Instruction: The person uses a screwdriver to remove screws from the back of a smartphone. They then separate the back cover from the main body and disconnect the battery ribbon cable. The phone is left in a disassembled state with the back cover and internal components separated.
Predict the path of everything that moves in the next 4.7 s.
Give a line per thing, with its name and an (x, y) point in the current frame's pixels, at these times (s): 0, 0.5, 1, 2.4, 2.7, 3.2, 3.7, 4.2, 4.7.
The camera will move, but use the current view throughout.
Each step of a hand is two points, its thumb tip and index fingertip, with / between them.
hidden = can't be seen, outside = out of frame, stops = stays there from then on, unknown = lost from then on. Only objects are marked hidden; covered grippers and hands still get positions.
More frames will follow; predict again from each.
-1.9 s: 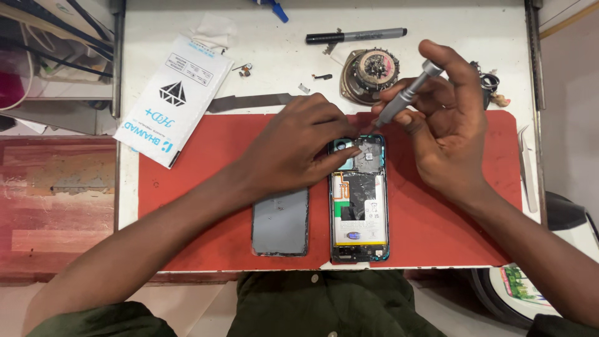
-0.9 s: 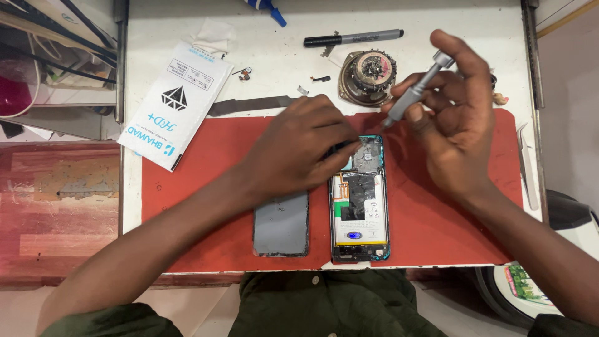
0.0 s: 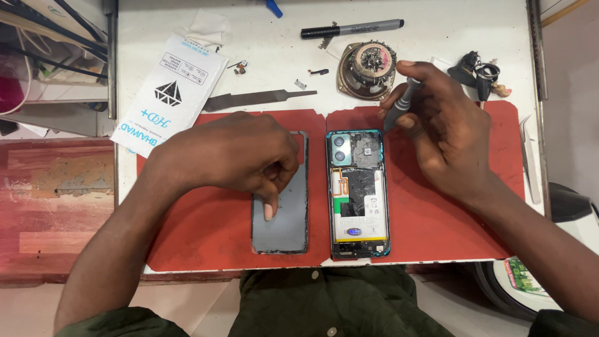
gray precision screwdriver: (401, 104) (407, 99) (406, 99) (407, 97) (406, 97) (407, 105) (406, 115) (399, 127) (399, 123)
left hand: (274, 214)/(269, 186) (345, 169)/(343, 148) (359, 179)/(372, 136) (353, 173)/(377, 137) (353, 172)/(380, 137) (351, 171)/(379, 135) (352, 174)/(374, 137) (355, 168)/(369, 136) (335, 144)/(350, 103)
right hand: (406, 111)/(404, 65) (406, 109)/(418, 64) (403, 110)/(420, 61) (403, 109)/(419, 57) (403, 109)/(418, 58) (407, 111)/(420, 70) (386, 125)/(408, 84) (434, 116)/(403, 110) (412, 115)/(400, 100)

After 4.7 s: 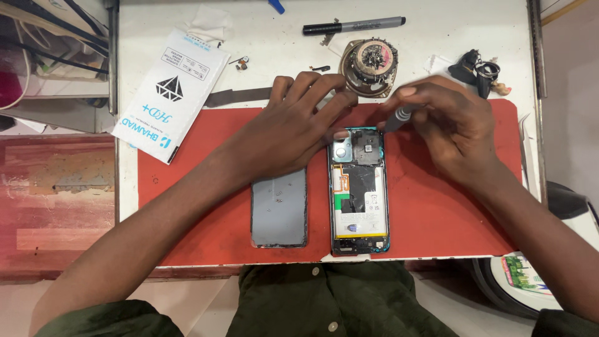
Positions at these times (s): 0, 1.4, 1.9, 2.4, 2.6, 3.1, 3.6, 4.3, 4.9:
gray precision screwdriver: (401, 115) (410, 109) (407, 108) (403, 98) (401, 99) (403, 102) (417, 80) (414, 139) (411, 188)
opened teal smartphone body: (359, 191) (359, 191) (359, 191) (359, 191) (359, 191) (359, 191) (359, 191) (350, 187) (350, 150)
left hand: (336, 137)/(351, 95) (351, 137)/(354, 117) (353, 144)/(355, 127) (354, 147)/(358, 129) (354, 146)/(357, 129) (338, 128)/(358, 107) (363, 157)/(361, 122) (267, 186)/(261, 165) (297, 185)/(275, 174)
right hand: (413, 107)/(402, 91) (439, 104)/(418, 88) (413, 113)/(413, 82) (417, 106)/(405, 73) (397, 113)/(399, 69) (411, 100)/(399, 70) (415, 90)/(442, 23) (373, 242)/(356, 161) (379, 207)/(397, 142)

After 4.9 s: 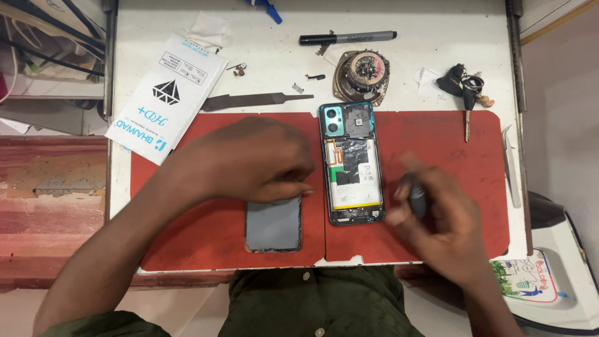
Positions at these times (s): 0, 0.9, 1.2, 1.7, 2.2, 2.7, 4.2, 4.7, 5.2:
left hand: (302, 193)/(280, 180) (353, 232)/(377, 196) (355, 228)/(372, 208) (357, 227)/(367, 187) (359, 190)/(366, 177) (359, 190)/(361, 177) (359, 201)/(368, 189) stops
right hand: (384, 216)/(403, 152) (428, 202)/(450, 171) (404, 202)/(436, 179) (422, 204)/(417, 197) (413, 209)/(420, 194) (427, 204)/(427, 187) (423, 205)/(433, 180) (425, 196)/(436, 171) (424, 201)/(438, 172)

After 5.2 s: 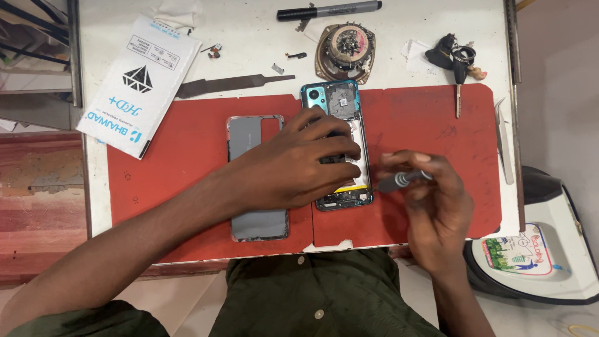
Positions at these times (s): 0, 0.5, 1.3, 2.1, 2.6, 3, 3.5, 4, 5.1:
gray precision screwdriver: (401, 180) (420, 175) (389, 191) (394, 196) (392, 194) (396, 190) (394, 194) (404, 192) (423, 176)
left hand: (344, 188)/(352, 175) (366, 208)/(365, 191) (251, 192)/(239, 181) (341, 223)/(352, 190) (344, 224)/(348, 197) (344, 222)/(352, 197) (345, 225)/(350, 197) (344, 229)/(352, 198) (348, 224)/(359, 195)
right hand: (409, 186)/(420, 155) (408, 182)/(463, 142) (392, 197)/(401, 169) (413, 194)/(405, 187) (401, 201)/(403, 191) (408, 193)/(410, 181) (397, 196)/(407, 180) (416, 190)/(420, 172) (425, 176)/(456, 149)

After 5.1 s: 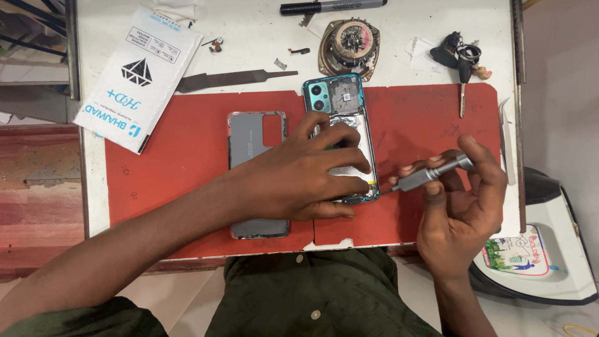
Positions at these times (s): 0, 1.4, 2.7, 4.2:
gray precision screwdriver: (428, 175) (398, 197) (416, 184) (473, 166)
left hand: (351, 222)/(363, 193) (347, 219)/(360, 194) (350, 219)/(359, 193) (351, 188)/(351, 181)
right hand: (430, 175)/(463, 148) (423, 202)/(420, 187) (405, 191)/(445, 160) (459, 170)/(531, 148)

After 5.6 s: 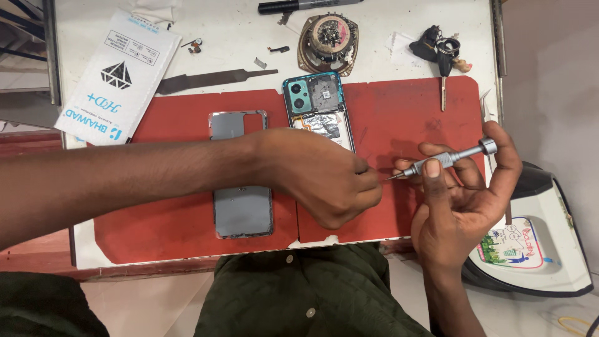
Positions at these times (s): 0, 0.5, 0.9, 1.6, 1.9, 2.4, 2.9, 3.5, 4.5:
gray precision screwdriver: (446, 161) (463, 166) (462, 174) (408, 187) (394, 194) (382, 193) (385, 183) (388, 186) (393, 176)
left hand: (341, 181)/(337, 174) (338, 182)/(368, 175) (356, 186)/(369, 175) (357, 192)/(362, 189) (357, 195)/(359, 185) (365, 165)/(374, 158) (344, 206)/(346, 181) (346, 207)/(354, 180) (345, 209)/(351, 180)
right hand: (433, 161)/(490, 131) (449, 164)/(517, 147) (445, 174)/(513, 156) (391, 194)/(442, 172) (380, 197)/(420, 175) (397, 192)/(399, 179) (397, 188)/(405, 171) (391, 190)/(407, 169) (395, 186)/(420, 157)

